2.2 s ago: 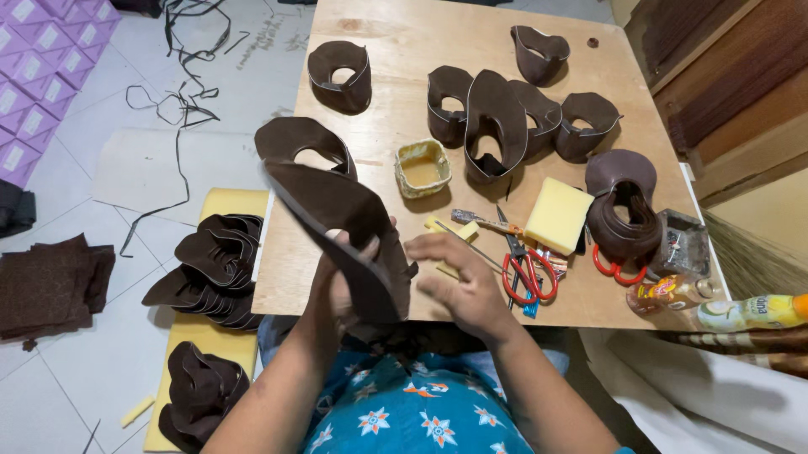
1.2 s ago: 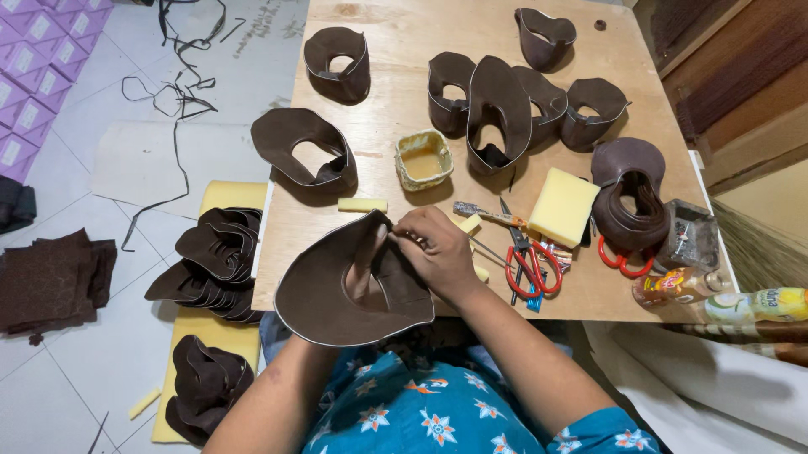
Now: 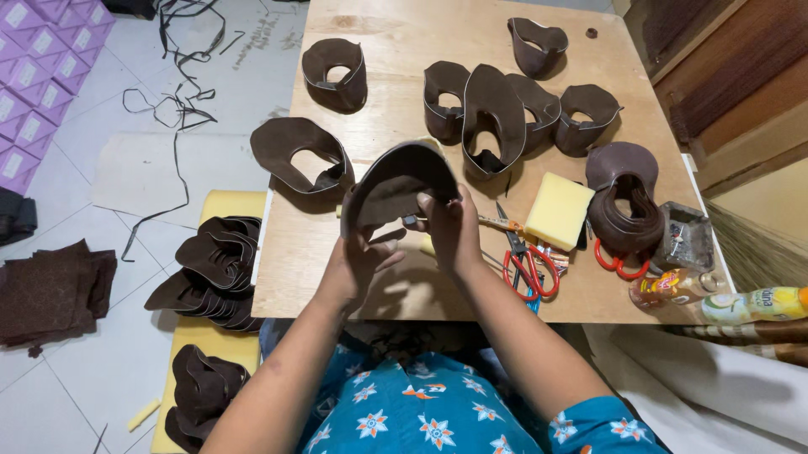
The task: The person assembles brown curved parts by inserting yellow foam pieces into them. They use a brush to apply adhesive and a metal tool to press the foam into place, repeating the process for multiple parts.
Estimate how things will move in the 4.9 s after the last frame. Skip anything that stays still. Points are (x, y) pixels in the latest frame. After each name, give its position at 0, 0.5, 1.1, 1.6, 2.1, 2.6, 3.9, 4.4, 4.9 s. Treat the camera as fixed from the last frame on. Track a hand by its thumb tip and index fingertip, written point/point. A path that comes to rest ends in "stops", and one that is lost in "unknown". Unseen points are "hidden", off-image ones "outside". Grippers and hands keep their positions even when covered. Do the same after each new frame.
brown leather shoe upper: (399, 189) (401, 195) (402, 172) (390, 172) (369, 178) (177, 244) (191, 400) stops
left hand: (389, 237)/(383, 207) (373, 209)/(374, 208) (367, 218)/(371, 213) (359, 232)/(365, 226) (335, 228)/(343, 226) (170, 297)/(174, 297) (271, 268)/(269, 263) (384, 237)/(375, 243) (373, 247)/(362, 252)
right hand: (423, 196)/(424, 190) (405, 203)/(402, 198) (416, 214)/(415, 216) (414, 235)/(417, 198) (398, 262)/(388, 246) (412, 281)/(405, 259) (441, 276)/(406, 269) unknown

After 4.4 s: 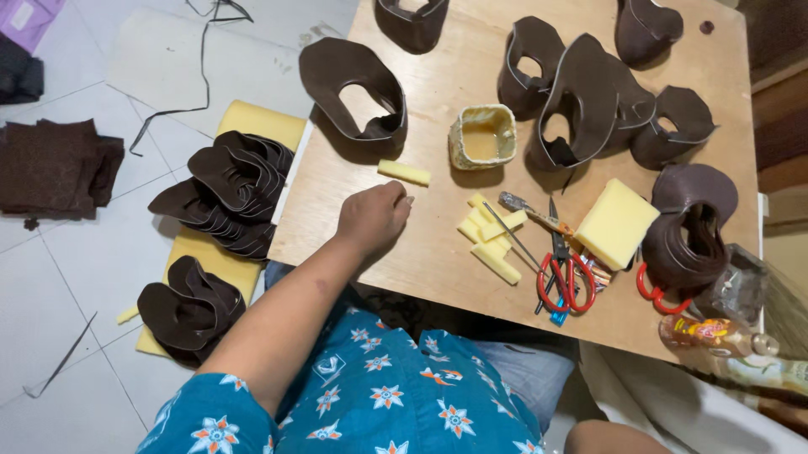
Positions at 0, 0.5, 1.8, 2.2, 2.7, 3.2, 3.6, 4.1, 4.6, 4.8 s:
brown leather shoe upper: (574, 107) (574, 107) (446, 108) (361, 204) (397, 157) (405, 174) (398, 157) (402, 173) (431, 184) (430, 183)
red-handled scissors: (562, 262) (562, 262) (562, 262) (562, 262) (544, 256) (548, 259) (559, 259) (481, 287) (439, 270) (439, 269)
left hand: (411, 201)/(400, 204) (398, 208)/(385, 210) (396, 205)/(385, 203) (381, 226)/(402, 227) (375, 207)/(366, 173) (382, 192)/(374, 155) (378, 186)/(364, 154) (383, 193)/(366, 161) (390, 204)/(386, 172) (387, 206)/(386, 173)

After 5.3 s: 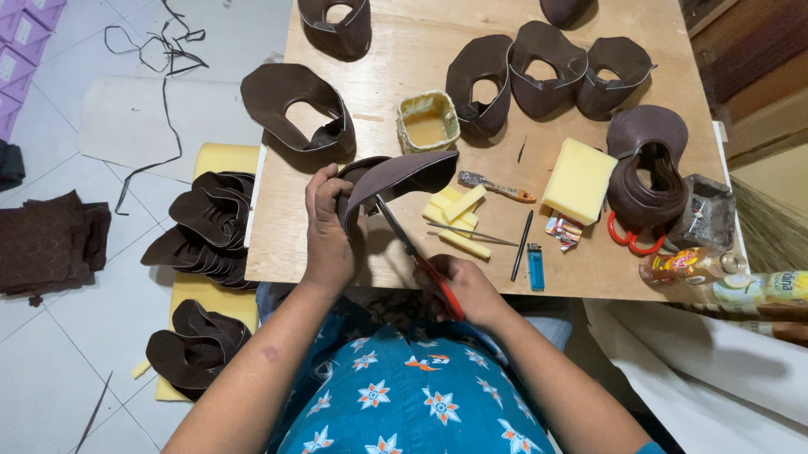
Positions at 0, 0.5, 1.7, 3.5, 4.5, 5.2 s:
brown leather shoe upper: (391, 183) (391, 184) (325, 199) (328, 203) (342, 221) (339, 253)
red-handled scissors: (418, 261) (418, 261) (537, 224) stops
yellow foam strip: (465, 203) (465, 203) (457, 211) hidden (428, 221) (431, 223)
left hand: (358, 212)/(347, 181) (359, 211)/(347, 186) (367, 223)/(361, 225) (372, 232)/(367, 228) (400, 241)/(412, 255) (393, 220)/(385, 217)
right hand: (420, 278)/(417, 280) (419, 280)/(416, 281) (480, 226)/(469, 205) (670, 427)/(641, 373) (437, 221)/(434, 222) (434, 220)/(434, 215)

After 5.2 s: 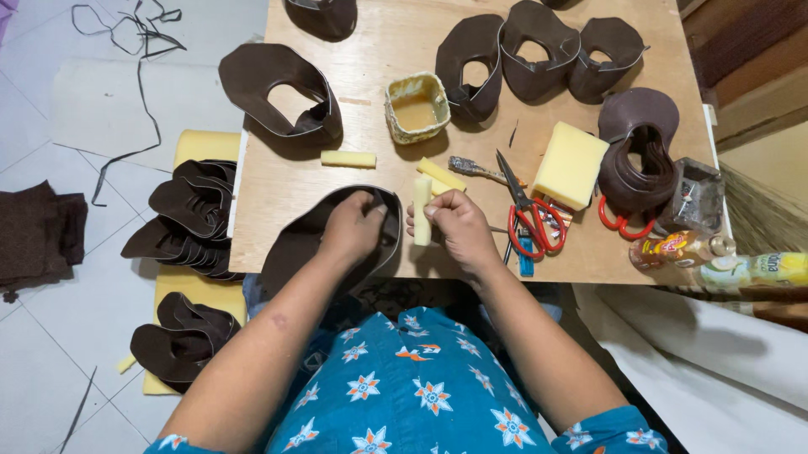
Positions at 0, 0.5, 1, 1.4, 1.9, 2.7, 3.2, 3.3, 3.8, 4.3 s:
brown leather shoe upper: (328, 242) (318, 242) (321, 247) (333, 240) (336, 252) (334, 247) (341, 242) (342, 242) stops
yellow foam strip: (422, 211) (413, 206) (405, 202) (399, 199) (384, 201) (407, 215) (406, 226) (409, 228) (398, 214) (396, 205)
left hand: (382, 208)/(375, 205) (348, 202)/(339, 207) (354, 203)/(344, 208) (379, 208)/(369, 205) (394, 216)/(386, 216) (384, 218)/(378, 223) (394, 225)/(383, 221) (396, 226)/(387, 220) (386, 220)/(381, 219) (390, 221)/(383, 222)

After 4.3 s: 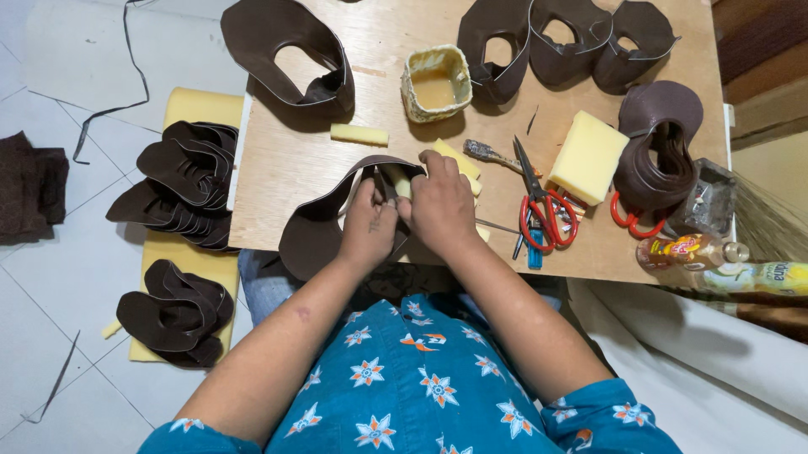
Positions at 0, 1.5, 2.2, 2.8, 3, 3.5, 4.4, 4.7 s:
left hand: (392, 202)/(385, 202) (401, 201)/(392, 200) (406, 205)/(399, 205) (405, 209)/(406, 203) (400, 205)/(395, 192) (399, 205)/(379, 208) (399, 217)/(386, 229) (386, 191)/(373, 194)
right hand: (404, 202)/(417, 192) (420, 183)/(416, 179) (420, 201)/(425, 196) (419, 196)/(428, 167) (414, 200)/(420, 179) (411, 207)/(413, 194) (408, 212)/(415, 193) (406, 203)/(411, 179)

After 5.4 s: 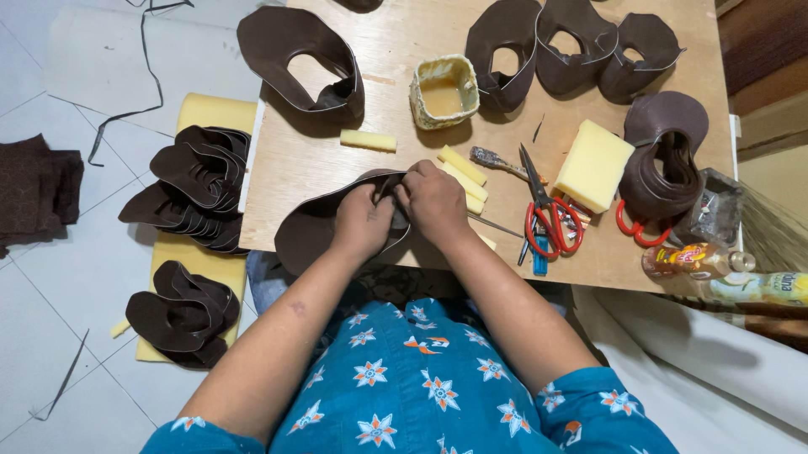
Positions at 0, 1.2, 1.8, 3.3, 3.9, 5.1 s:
brown leather shoe upper: (341, 223) (346, 221) (339, 209) (435, 156) (427, 198) (396, 164)
yellow foam strip: hidden (396, 191) hidden hidden (383, 245) (370, 220)
left hand: (391, 198)/(383, 201) (394, 211)/(389, 195) (394, 213)/(392, 208) (367, 218)/(361, 165) (368, 238)/(384, 218) (349, 223)/(331, 185)
right hand: (396, 190)/(406, 188) (407, 205)/(413, 178) (407, 208)/(411, 182) (399, 228)/(406, 202) (387, 224)/(385, 215) (419, 204)/(431, 180)

